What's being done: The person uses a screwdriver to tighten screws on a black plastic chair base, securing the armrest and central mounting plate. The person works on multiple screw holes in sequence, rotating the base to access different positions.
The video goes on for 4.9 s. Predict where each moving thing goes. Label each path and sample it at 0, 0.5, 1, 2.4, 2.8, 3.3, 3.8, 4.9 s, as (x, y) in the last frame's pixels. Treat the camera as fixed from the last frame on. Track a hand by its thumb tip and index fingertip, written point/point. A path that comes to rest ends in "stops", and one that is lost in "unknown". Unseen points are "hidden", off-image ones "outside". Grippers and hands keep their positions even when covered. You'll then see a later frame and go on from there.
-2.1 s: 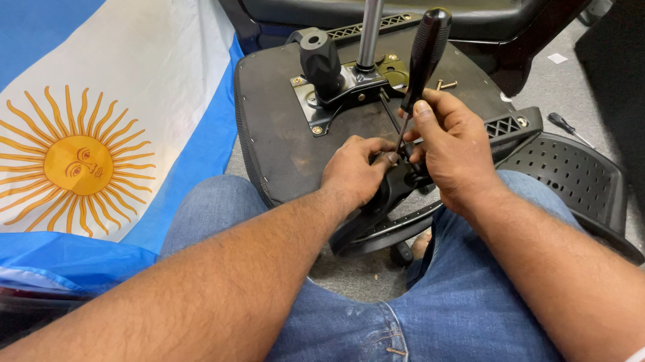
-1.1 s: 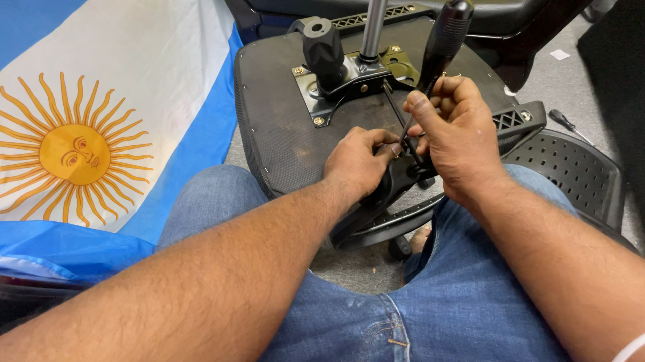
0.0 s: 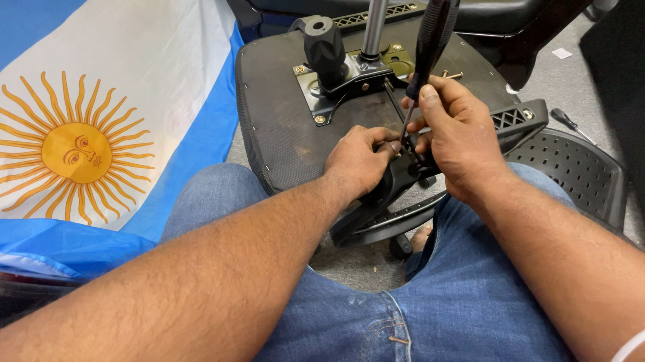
right hand: (423, 90)/(411, 81) (417, 95)/(422, 75) (409, 99)/(415, 84) (416, 91)/(419, 83) (417, 92)/(423, 76) (422, 95)/(421, 80) (427, 91)/(412, 80) (414, 96)/(421, 71)

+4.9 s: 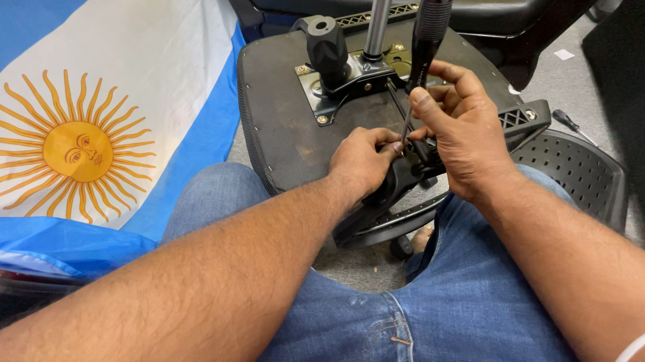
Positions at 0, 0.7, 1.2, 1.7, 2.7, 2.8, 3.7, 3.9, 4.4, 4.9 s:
black-handled screwdriver: (422, 60) (432, 61) (434, 61) (439, 62) (442, 61) (444, 62) (448, 60) (446, 58) (449, 58) (441, 58)
left hand: (402, 146)/(398, 142) (406, 151)/(399, 144) (409, 157)/(402, 146) (408, 158)/(404, 144) stops
right hand: (417, 96)/(424, 71) (424, 88)/(417, 77) (431, 83)/(423, 73) (427, 81)/(432, 75) (440, 78)/(430, 63) (447, 75)/(438, 65) (432, 80)/(439, 63) (428, 85)/(429, 64) (430, 81)/(429, 58) (437, 82)/(434, 57)

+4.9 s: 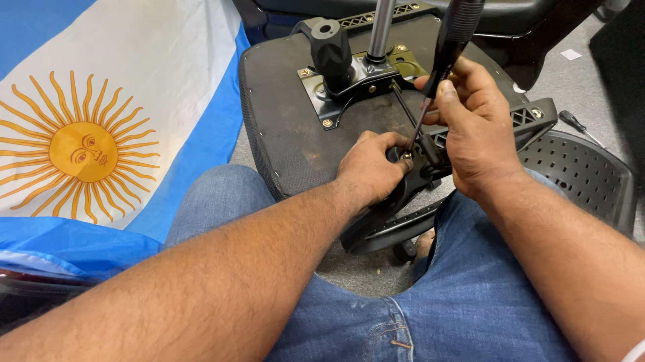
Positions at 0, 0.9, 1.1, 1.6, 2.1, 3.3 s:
black-handled screwdriver: (444, 60) (445, 62) (451, 62) (452, 62) (459, 60) (454, 63)
right hand: (440, 85)/(438, 60) (440, 82)/(438, 61) (431, 85)/(437, 65) (434, 86)/(440, 60) (446, 87)/(455, 51) (434, 86)/(441, 68)

